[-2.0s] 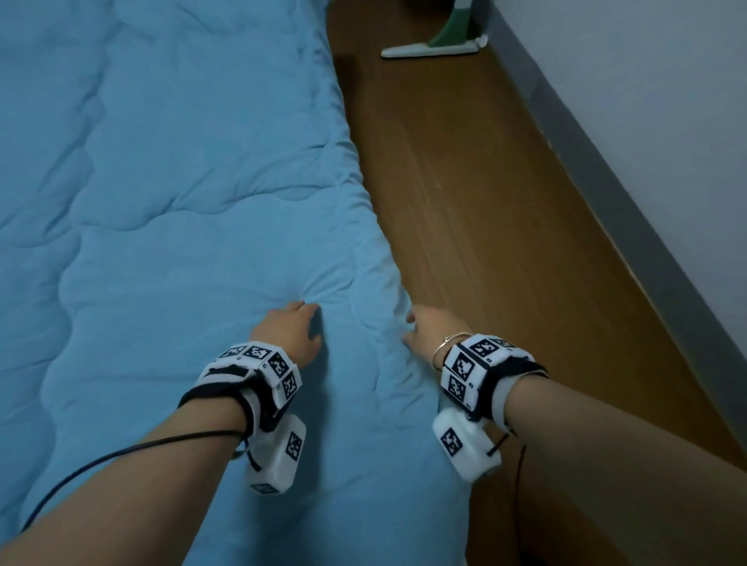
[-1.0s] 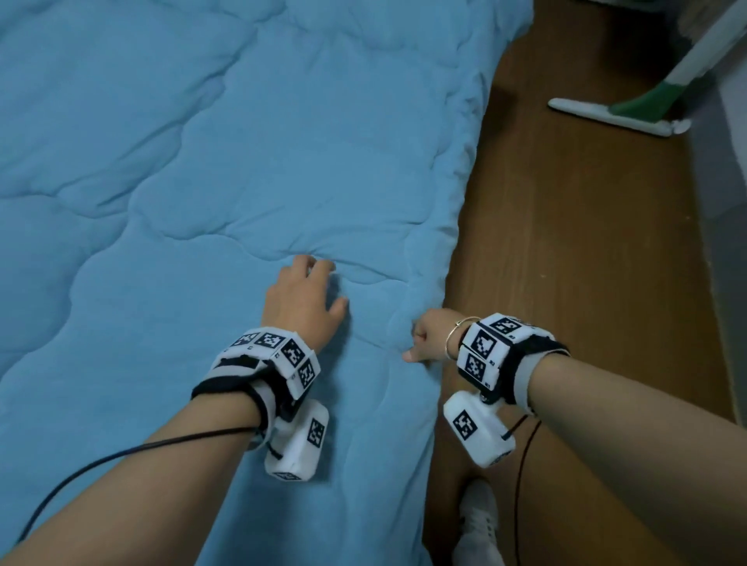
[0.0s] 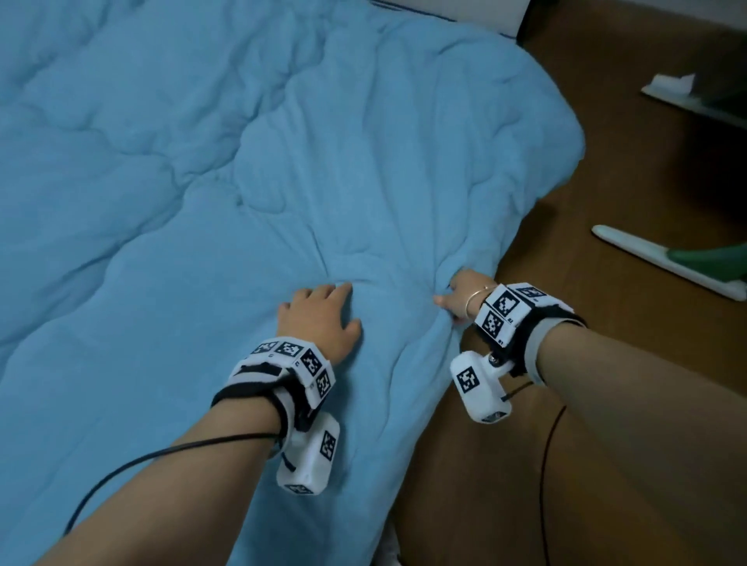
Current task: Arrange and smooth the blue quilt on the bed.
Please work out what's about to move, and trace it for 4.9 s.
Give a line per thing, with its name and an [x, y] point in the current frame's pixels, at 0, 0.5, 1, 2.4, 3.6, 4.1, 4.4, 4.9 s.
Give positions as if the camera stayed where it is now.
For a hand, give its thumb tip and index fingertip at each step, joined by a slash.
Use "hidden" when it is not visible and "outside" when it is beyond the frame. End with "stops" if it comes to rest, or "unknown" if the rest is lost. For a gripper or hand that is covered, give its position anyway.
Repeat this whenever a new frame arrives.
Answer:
blue quilt: [233, 198] [368, 67] [409, 24] outside outside outside outside outside
left hand: [357, 317]/[347, 282] [431, 178]/[417, 156] [457, 147]/[451, 139] [378, 42]/[371, 52] [293, 14]/[293, 29] outside/[318, 15] outside outside/[181, 3]
right hand: [437, 295]/[451, 305] [489, 189]/[509, 201] [530, 119]/[534, 129] [416, 41]/[415, 50] outside outside outside outside

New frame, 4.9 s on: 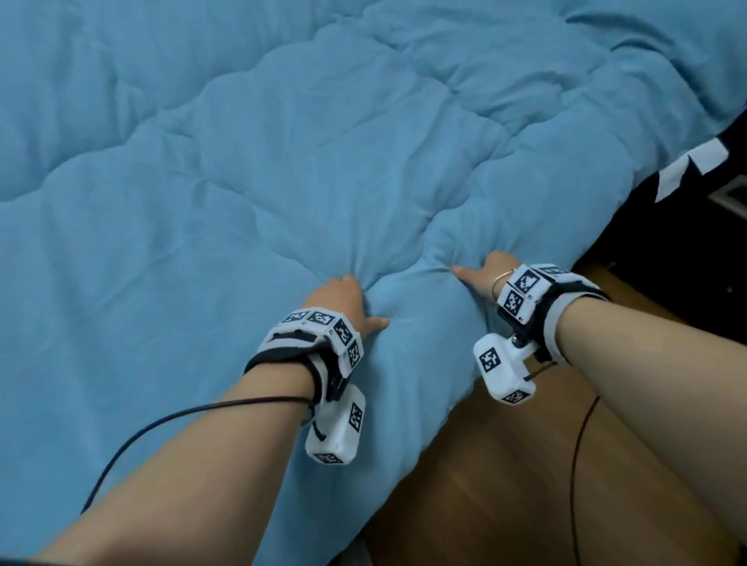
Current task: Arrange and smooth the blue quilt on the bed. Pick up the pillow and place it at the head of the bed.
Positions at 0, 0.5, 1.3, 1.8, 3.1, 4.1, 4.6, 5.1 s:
blue quilt: [268, 187] [365, 129] [505, 58] [543, 40] outside stops
left hand: [385, 321]/[352, 296] [399, 329]/[383, 335] [575, 146]/[546, 126] [574, 148]/[563, 154] outside outside outside outside
right hand: [449, 266]/[481, 275] [495, 289]/[523, 296] [615, 129]/[612, 99] [640, 124]/[631, 122] outside outside outside outside

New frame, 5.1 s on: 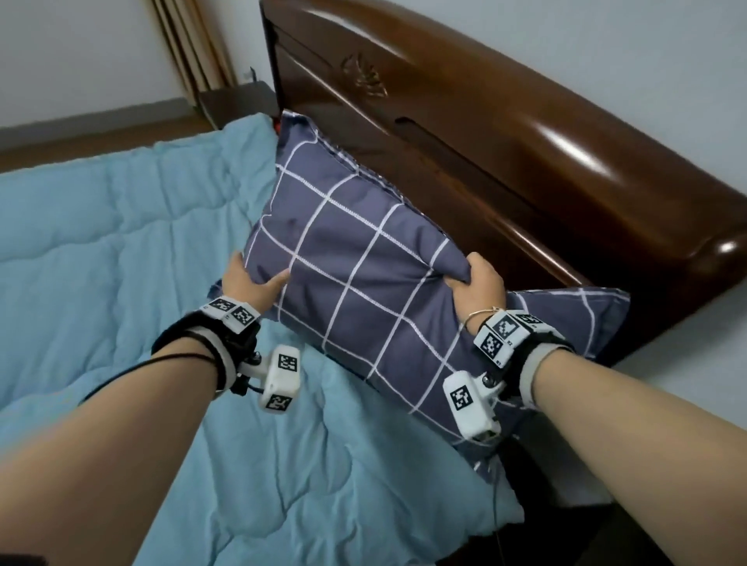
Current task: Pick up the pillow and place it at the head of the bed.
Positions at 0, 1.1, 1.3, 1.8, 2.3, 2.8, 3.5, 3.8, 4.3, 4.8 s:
navy checked pillow: [379, 286] [319, 218] [321, 216] [319, 222] [315, 215] [317, 225] [323, 227] [326, 227] [325, 225] [341, 209]
left hand: [293, 273]/[247, 256] [314, 238]/[286, 219] [326, 235]/[306, 207] [318, 260]/[296, 230] [309, 238]/[292, 229] [315, 232]/[299, 216] [330, 282]/[308, 248] [340, 289]/[295, 264] [336, 291]/[292, 264] [354, 275]/[311, 251]
right hand: [451, 275]/[460, 276] [337, 236]/[345, 205] [327, 260]/[327, 223] [341, 265]/[329, 229] [322, 237]/[322, 211] [316, 237]/[322, 214] [338, 272]/[343, 243] [359, 284]/[369, 253] [365, 255]/[394, 244] [384, 246]/[409, 228]

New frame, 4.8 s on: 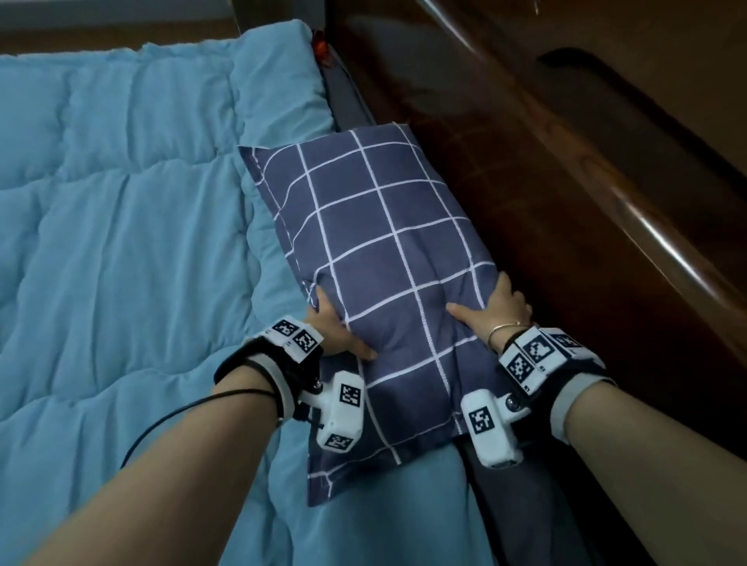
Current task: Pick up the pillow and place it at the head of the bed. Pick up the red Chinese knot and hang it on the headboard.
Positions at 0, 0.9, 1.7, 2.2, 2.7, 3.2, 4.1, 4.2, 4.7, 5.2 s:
navy checked pillow: [379, 286] [371, 293] [292, 187] stops
left hand: [384, 357]/[318, 280] [358, 255]/[345, 214] [363, 362]/[340, 288] outside unknown
right hand: [448, 304]/[500, 273] [363, 269]/[385, 224] [394, 327]/[427, 278] outside unknown

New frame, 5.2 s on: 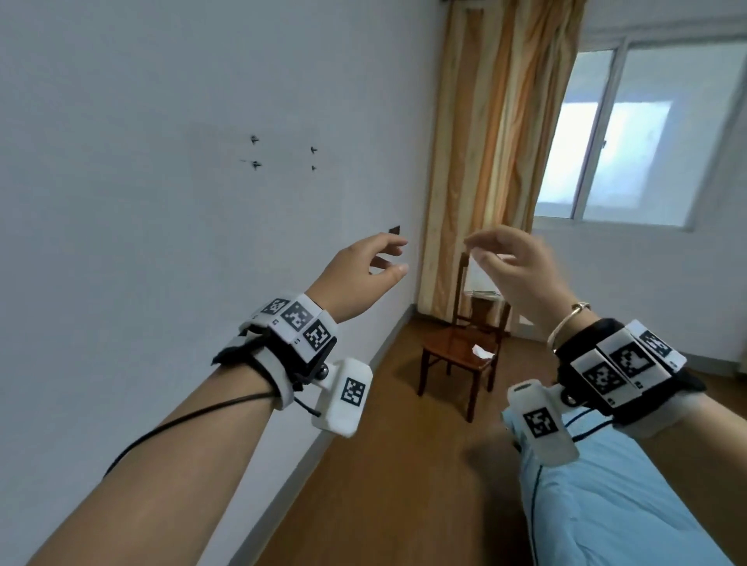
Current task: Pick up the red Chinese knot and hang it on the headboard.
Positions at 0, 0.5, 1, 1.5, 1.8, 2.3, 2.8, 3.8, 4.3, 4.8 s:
left hand: [405, 263]/[409, 240] [453, 219]/[460, 209] [493, 195]/[499, 190] [565, 202]/[572, 199] [620, 214]/[628, 212] [691, 224]/[699, 222] outside outside outside outside
right hand: [475, 246]/[460, 240] [491, 213]/[487, 211] [522, 194]/[520, 193] [586, 203]/[584, 202] [642, 213]/[643, 212] [710, 222]/[711, 222] outside outside outside outside

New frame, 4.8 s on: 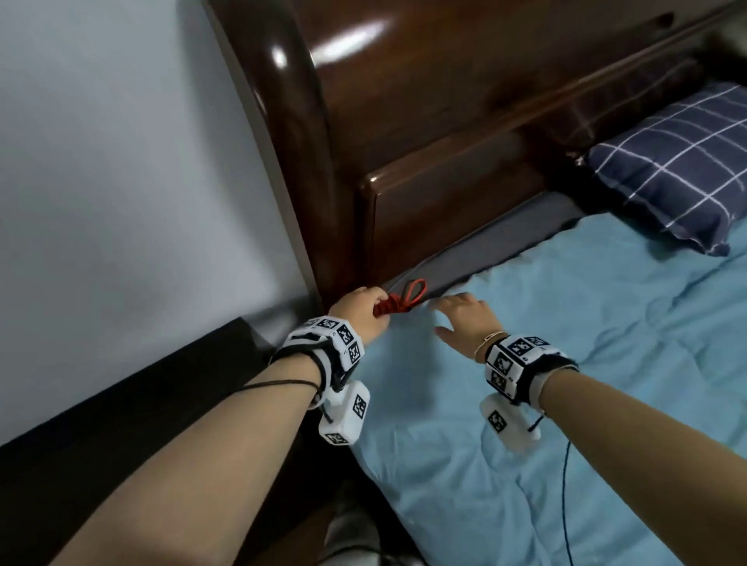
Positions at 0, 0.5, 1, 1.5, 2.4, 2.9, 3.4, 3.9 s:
blue quilt: [607, 373] [587, 359] [601, 375] [602, 363] hidden hidden hidden hidden
red Chinese knot: [391, 306] [397, 327] [407, 329] [409, 324] outside outside outside outside
left hand: [390, 316]/[390, 306] [394, 337]/[396, 337] [405, 335]/[392, 299] [414, 298]/[409, 299] unknown
right hand: [435, 327]/[428, 302] [437, 393]/[438, 368] [444, 387]/[448, 370] [439, 372]/[441, 344] outside outside outside outside

